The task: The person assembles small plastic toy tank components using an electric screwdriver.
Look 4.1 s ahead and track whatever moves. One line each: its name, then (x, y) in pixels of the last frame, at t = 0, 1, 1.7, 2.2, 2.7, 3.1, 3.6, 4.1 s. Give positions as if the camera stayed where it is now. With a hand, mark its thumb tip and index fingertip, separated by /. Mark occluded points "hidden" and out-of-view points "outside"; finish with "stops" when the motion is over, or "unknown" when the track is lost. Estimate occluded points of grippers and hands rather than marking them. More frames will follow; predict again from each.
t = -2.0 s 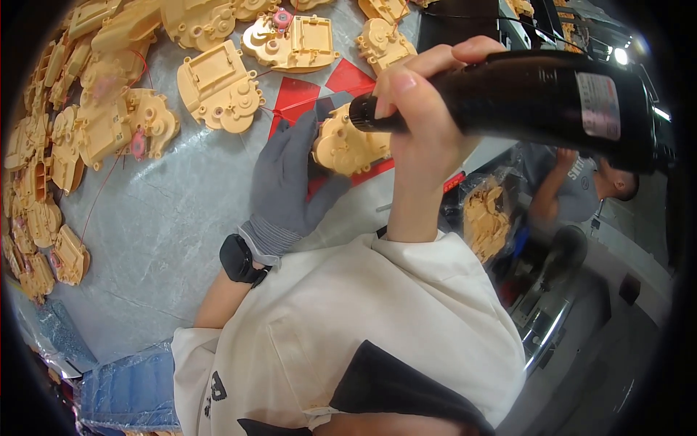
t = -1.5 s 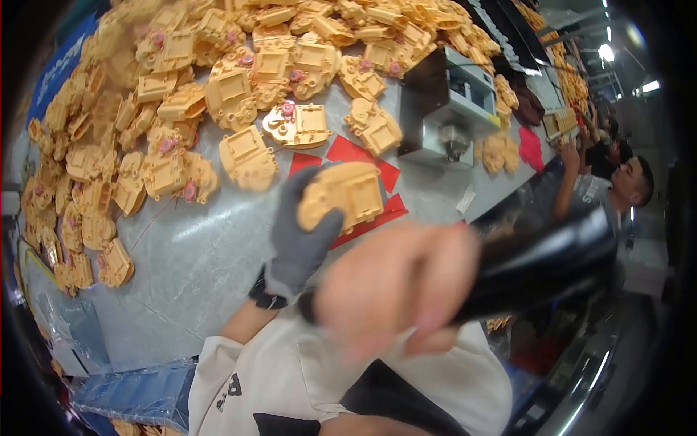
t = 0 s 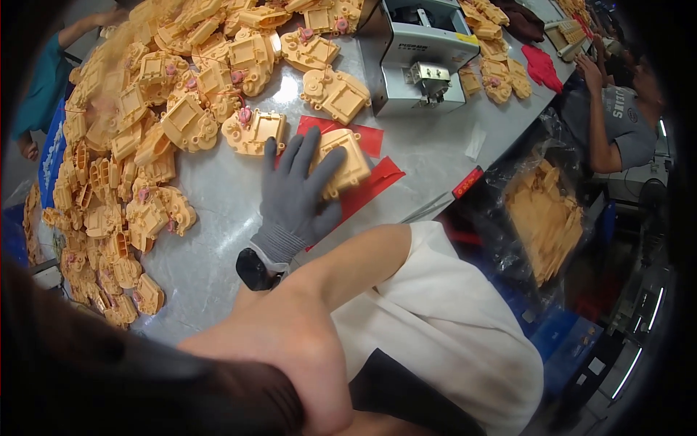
black electric screwdriver: (120, 376) (533, 67) (429, 161) (397, 147) (384, 169) (518, 60) (364, 209) (326, 227)
tan plastic gearbox housing: (338, 161) (321, 174) (321, 174) (321, 176) (324, 176) (330, 178) (326, 172) (324, 176)
left hand: (322, 204)/(328, 151) (344, 236)/(313, 174) (319, 214)/(269, 172) (322, 217)/(292, 176) (325, 218)/(291, 169) (324, 216)/(296, 171) stops
right hand: outside (482, 39)/(509, 22) (383, 165)/(411, 83) (346, 159)/(370, 100) (334, 182)/(360, 127) (477, 45)/(505, 20) (340, 229)/(357, 150) (296, 231)/(301, 195)

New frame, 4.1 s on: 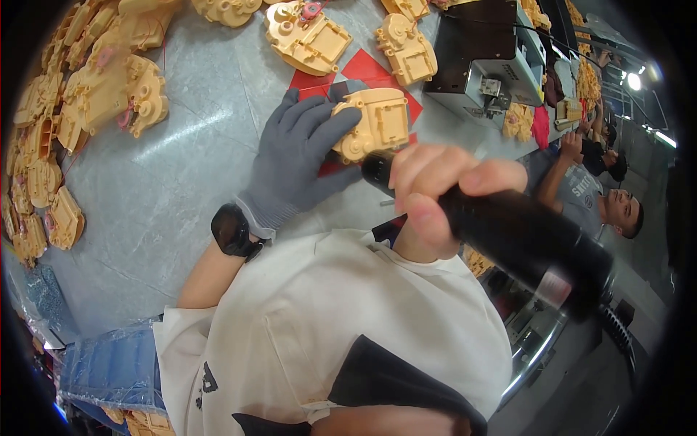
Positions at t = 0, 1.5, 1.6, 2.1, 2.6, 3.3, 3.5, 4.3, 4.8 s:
black electric screwdriver: (495, 226) (556, 126) (539, 104) (529, 92) (569, 181) (550, 199) (530, 200) (525, 199) (567, 182)
tan plastic gearbox housing: (98, 89) (98, 89) (98, 89) (98, 89) (98, 89) (119, 67) (117, 78) (377, 126) (384, 126)
left hand: (350, 170)/(356, 111) (350, 155)/(346, 98) (352, 157)/(347, 100) (348, 165)/(338, 92) (304, 142)/(287, 74) (129, 78)/(79, 64) (143, 105)/(96, 65) (365, 158)/(404, 91) (371, 167)/(401, 92)
right hand: (405, 198)/(478, 177) (464, 84)/(514, 39) (439, 67)/(488, 30) (417, 58)/(468, 34) (574, 174)/(588, 157) (552, 184)/(567, 167) (535, 187)/(545, 175) (531, 187)/(542, 177) (563, 154)/(581, 157)

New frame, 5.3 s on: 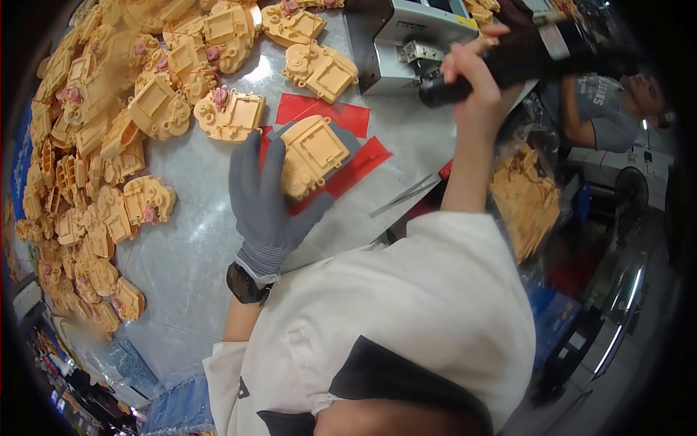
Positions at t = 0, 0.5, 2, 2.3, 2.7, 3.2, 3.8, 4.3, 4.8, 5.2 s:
black electric screwdriver: (512, 63) (520, 48) (444, 141) (558, 141) (515, 80) (392, 184) (370, 210) (360, 211) (548, 114) (521, 101)
left hand: (325, 191)/(283, 139) (321, 196)/(276, 151) (318, 196)/(287, 152) (316, 194)/(282, 153) (314, 194)/(280, 153) (315, 196)/(281, 150) (316, 197)/(281, 151) (319, 194)/(285, 149) (313, 197)/(282, 158) (309, 193)/(273, 148)
right hand: (466, 51)/(485, 29) (489, 28)/(513, 15) (342, 152)/(370, 107) (534, 105)/(561, 83) (472, 68)/(502, 42) (309, 196)/(326, 137) (316, 207)/(355, 153) (292, 209)/(323, 153) (530, 89)/(539, 84) (474, 82)/(500, 44)

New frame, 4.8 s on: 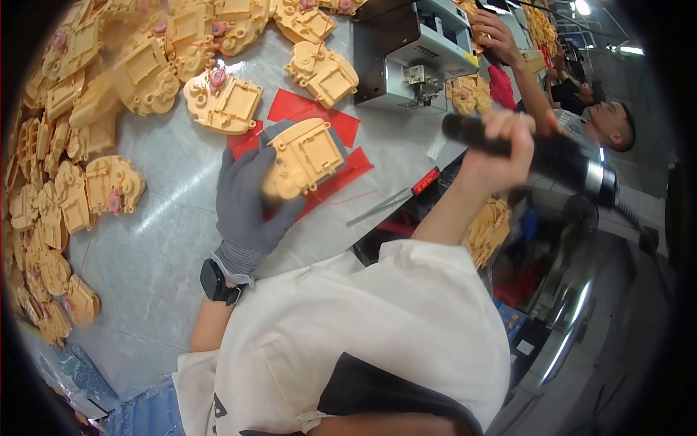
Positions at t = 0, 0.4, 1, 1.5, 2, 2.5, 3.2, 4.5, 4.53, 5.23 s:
black electric screwdriver: (534, 153) (516, 140) (423, 109) (394, 91) (506, 168) (493, 162) (486, 175) (528, 146) (529, 139) (518, 162)
tan plastic gearbox housing: (223, 101) (223, 101) (223, 101) (223, 101) (223, 101) (223, 101) (239, 108) (328, 147) (324, 145) (308, 156)
left hand: (299, 199)/(279, 154) (294, 194)/(270, 143) (299, 197)/(268, 143) (294, 198)/(269, 144) (309, 168)/(276, 125) unknown
right hand: (523, 130)/(530, 127) (481, 117)/(509, 90) (315, 103)/(369, 36) (289, 100)/(341, 51) (508, 154)/(532, 120) (500, 149)/(518, 125) (488, 161)/(502, 140) (513, 123)/(540, 117) (511, 106)/(539, 103) (491, 145)/(524, 115)

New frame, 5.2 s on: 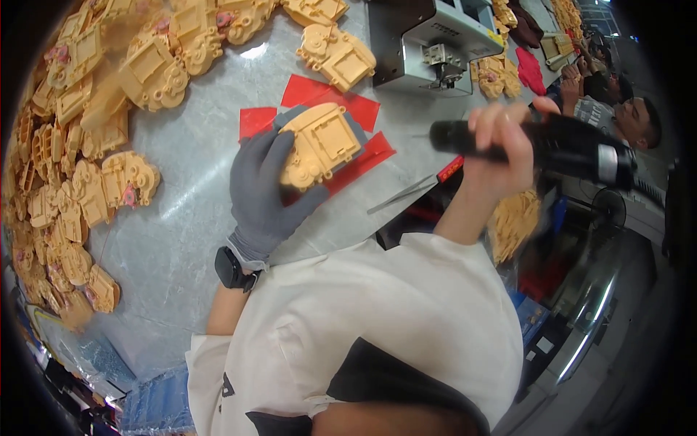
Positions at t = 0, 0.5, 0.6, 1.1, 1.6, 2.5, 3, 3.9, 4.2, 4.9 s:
black electric screwdriver: (539, 145) (476, 167) (476, 156) (475, 169) (542, 74) (437, 194) (408, 225) (527, 68) (487, 136) (389, 66)
left hand: (316, 186)/(289, 134) (306, 193)/(292, 142) (310, 193)/(289, 139) (307, 194)/(276, 135) (306, 191)/(288, 146) (310, 193)/(292, 142) (313, 187)/(294, 135) (307, 188)/(280, 142) (311, 187)/(280, 140) (314, 189)/(281, 146)
right hand: (509, 127)/(543, 92) (406, 154)/(458, 89) (401, 146)/(443, 83) (390, 154)/(448, 110) (507, 44)/(535, 35) (336, 192)/(389, 141) (311, 210)/(360, 167) (488, 50)/(511, 41) (365, 123)/(416, 19) (267, 108)/(294, 43)

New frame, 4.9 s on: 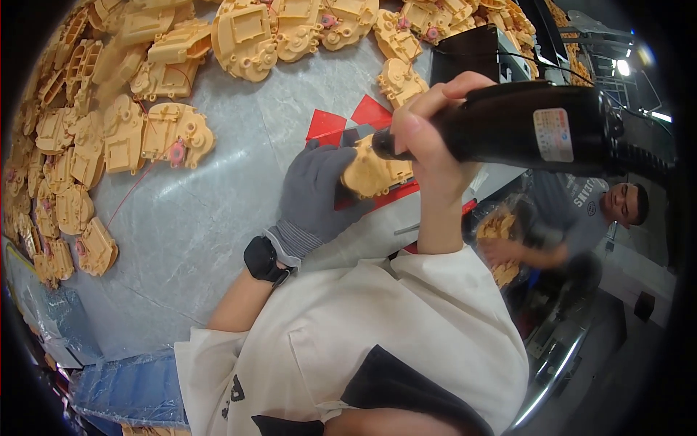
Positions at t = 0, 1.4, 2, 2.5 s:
black electric screwdriver: (501, 129) (549, 198) (527, 209) (525, 211)
tan plastic gearbox housing: (178, 135) (178, 135) (206, 141) (377, 159)
left hand: (362, 199)/(354, 152) (165, 228)/(131, 171) (233, 167)/(179, 117) (380, 186)/(358, 135)
right hand: (399, 118)/(440, 81) (556, 190)/(569, 172) (531, 198)/(540, 184) (531, 200)/(541, 187)

